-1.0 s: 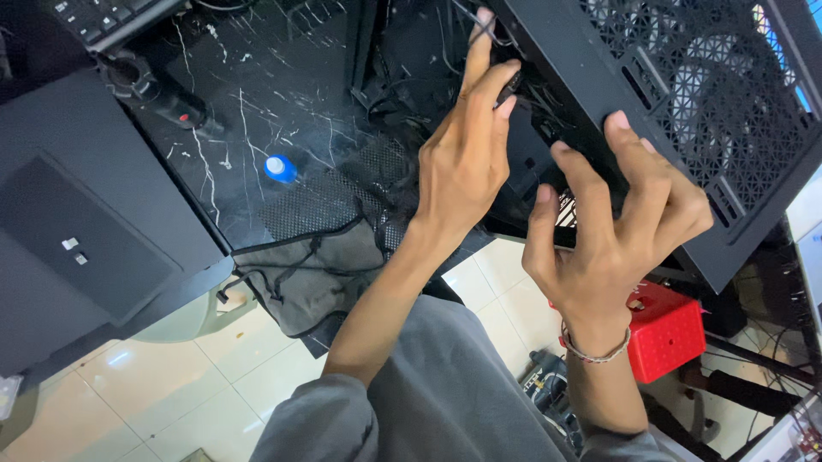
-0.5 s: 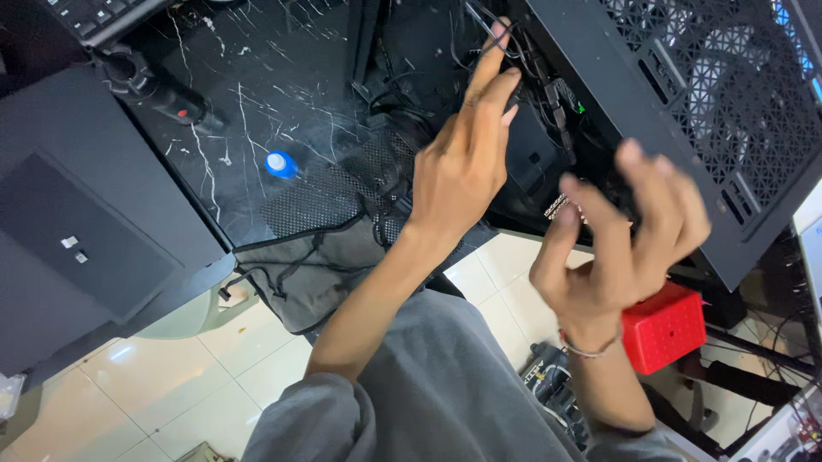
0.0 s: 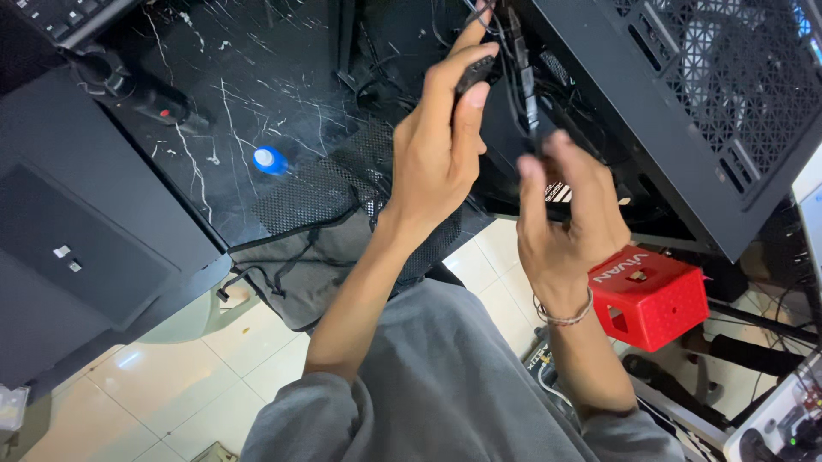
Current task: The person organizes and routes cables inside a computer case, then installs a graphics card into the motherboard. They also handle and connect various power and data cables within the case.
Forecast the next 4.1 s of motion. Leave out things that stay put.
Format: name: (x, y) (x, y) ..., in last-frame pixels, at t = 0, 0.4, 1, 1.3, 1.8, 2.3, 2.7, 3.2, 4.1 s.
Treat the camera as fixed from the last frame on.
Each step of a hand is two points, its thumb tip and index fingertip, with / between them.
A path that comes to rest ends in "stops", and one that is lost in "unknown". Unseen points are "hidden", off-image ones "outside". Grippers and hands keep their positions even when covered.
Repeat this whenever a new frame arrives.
black Molex power plug with cable: (477, 72) (425, 88) (422, 108) (429, 120) (446, 109) (412, 131) (420, 90) (423, 58) (443, 218)
black stacked Molex connectors with wires: (529, 103) (482, 104) (475, 111) (490, 104) (478, 91) (468, 91) (472, 91) (472, 92) (488, 86)
left hand: (475, 92)/(491, 52) (431, 104)/(448, 78) (429, 125)/(439, 82) (440, 129)/(448, 86) (451, 119)/(464, 82) (418, 142)/(426, 104) (418, 105)/(412, 69) (416, 48)/(432, 39) (429, 225)/(447, 197)
right hand: (532, 160)/(560, 140) (493, 161)/(506, 140) (488, 149)/(498, 113) (500, 150)/(496, 119) (496, 136)/(487, 115) (469, 132)/(482, 102) (474, 124)/(490, 103) (482, 128)/(493, 105) (492, 134)/(496, 104)

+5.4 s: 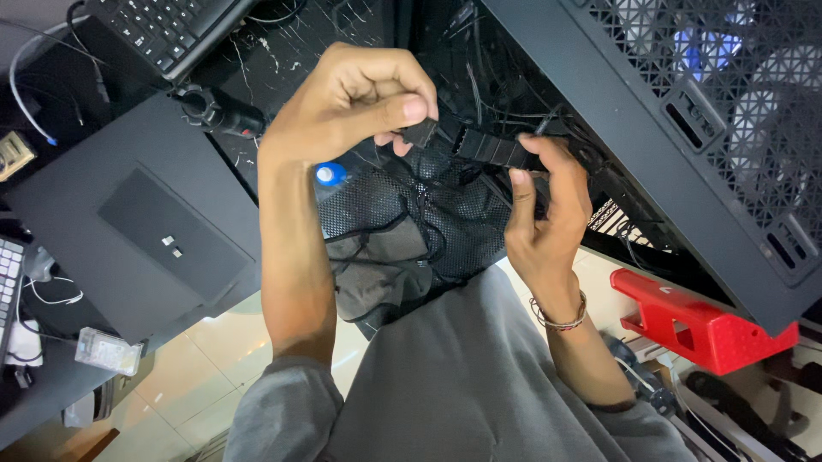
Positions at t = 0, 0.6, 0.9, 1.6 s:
black Molex power plug with cable: (419, 131) (441, 126) (445, 124) (463, 124)
black stacked Molex connectors with wires: (493, 149) (494, 149) (495, 149) (510, 153)
left hand: (429, 105)/(431, 117) (454, 105)/(448, 114) (461, 100)/(450, 113) (477, 101)/(468, 112)

